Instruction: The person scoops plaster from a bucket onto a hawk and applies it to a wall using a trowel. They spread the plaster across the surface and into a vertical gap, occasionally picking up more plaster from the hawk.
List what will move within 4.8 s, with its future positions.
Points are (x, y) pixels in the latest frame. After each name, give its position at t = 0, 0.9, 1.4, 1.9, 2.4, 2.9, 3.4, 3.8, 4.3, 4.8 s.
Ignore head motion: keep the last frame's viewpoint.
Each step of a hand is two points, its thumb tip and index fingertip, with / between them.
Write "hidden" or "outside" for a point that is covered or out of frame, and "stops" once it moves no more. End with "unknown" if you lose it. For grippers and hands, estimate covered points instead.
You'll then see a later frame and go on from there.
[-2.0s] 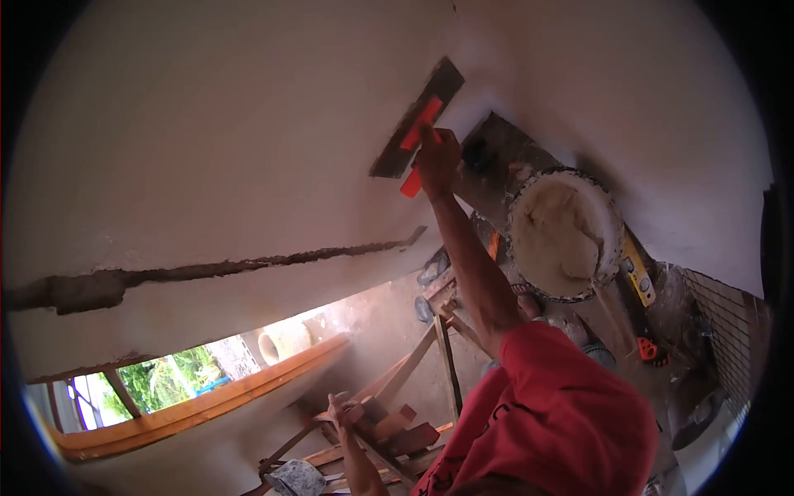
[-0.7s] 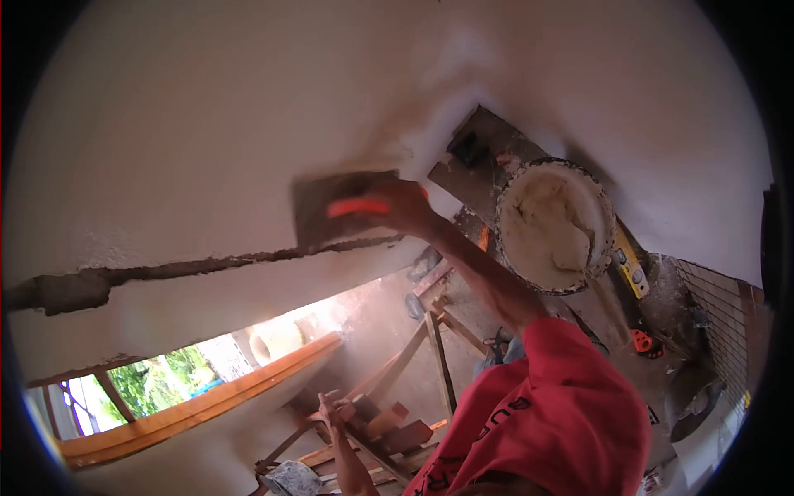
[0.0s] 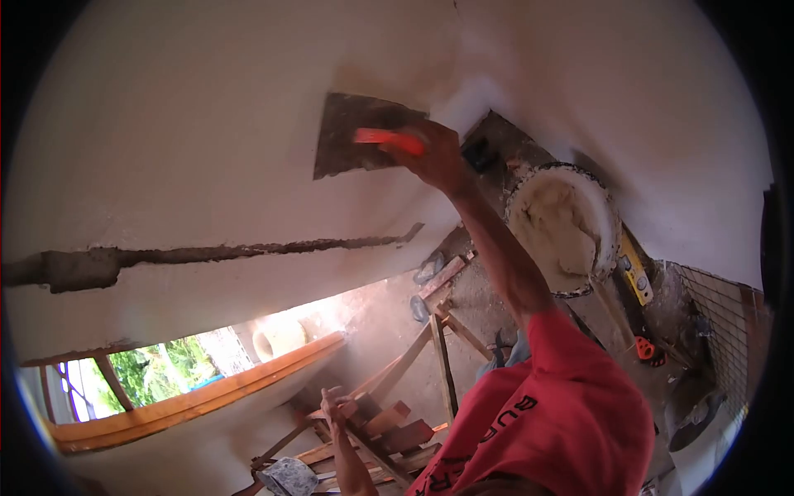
steel trowel with orange handle: (372, 136) (363, 139) (302, 272) (403, 236) (333, 228) (228, 275) (368, 277) (103, 98) hidden hidden
left hand: (321, 391)/(340, 389) (320, 391)/(340, 387) (320, 391)/(339, 386) (320, 392)/(337, 387) (319, 393)/(336, 388) (317, 396)/(336, 392) (326, 395)/(339, 392) (317, 451)/(324, 434) (326, 391)/(327, 387) (322, 386)/(330, 385)
right hand: (380, 156)/(393, 142) (371, 162)/(376, 154) (319, 269)/(323, 253) (398, 239)/(396, 235) (334, 231)/(331, 229) (241, 283)/(237, 271) (381, 294)/(376, 283) (129, 144)/(186, 84) unknown

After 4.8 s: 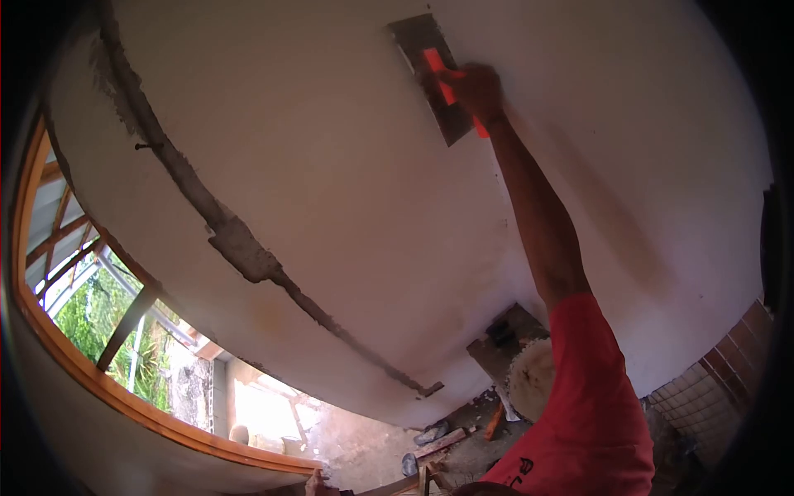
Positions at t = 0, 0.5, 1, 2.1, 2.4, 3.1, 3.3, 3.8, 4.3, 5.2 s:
steel trowel with orange handle: (435, 77) (361, 148) (280, 225) (346, 286) (276, 165) (421, 342) (454, 349) (291, 63) (242, 137) (384, 230)
left hand: (319, 464)/(324, 469) (316, 468)/(326, 476) (313, 470)/(327, 482) (313, 470)/(326, 482) (311, 469)/(324, 481) (314, 469)/(325, 479) (309, 478)/(322, 481) (320, 489)/(315, 482) (321, 481)/(323, 482) (313, 461)/(320, 465)
right hand: (439, 76)/(443, 81) (368, 172)/(382, 160) (300, 236)/(317, 218) (348, 292)/(347, 269) (253, 167)/(276, 136) (429, 353)/(435, 343) (454, 357)/(455, 358) (299, 68)/(331, 53) (249, 144)/(250, 110) (397, 228)/(390, 214)

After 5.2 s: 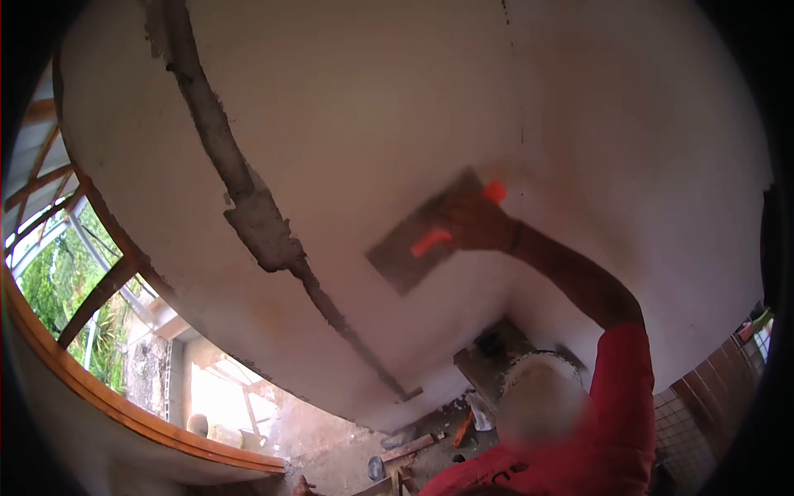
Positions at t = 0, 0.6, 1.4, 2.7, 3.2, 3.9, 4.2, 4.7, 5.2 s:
steel trowel with orange handle: (428, 233) outside (355, 38) (489, 306) (492, 434) (442, 447) (452, 442) (474, 425) (459, 452)
left hand: (306, 469)/(313, 473) (272, 439)/(283, 445) (265, 435)/(277, 442) (313, 487)/(317, 488) outside outside/(308, 493) outside/(317, 495) outside (339, 490)/(321, 481)
right hand: (442, 233)/(438, 218) outside (369, 44)/(387, 23) (499, 315)/(507, 303) (505, 428)/(498, 430) (452, 469)/(450, 453) (461, 458)/(458, 441) (483, 438)/(478, 424) (478, 443)/(469, 436)

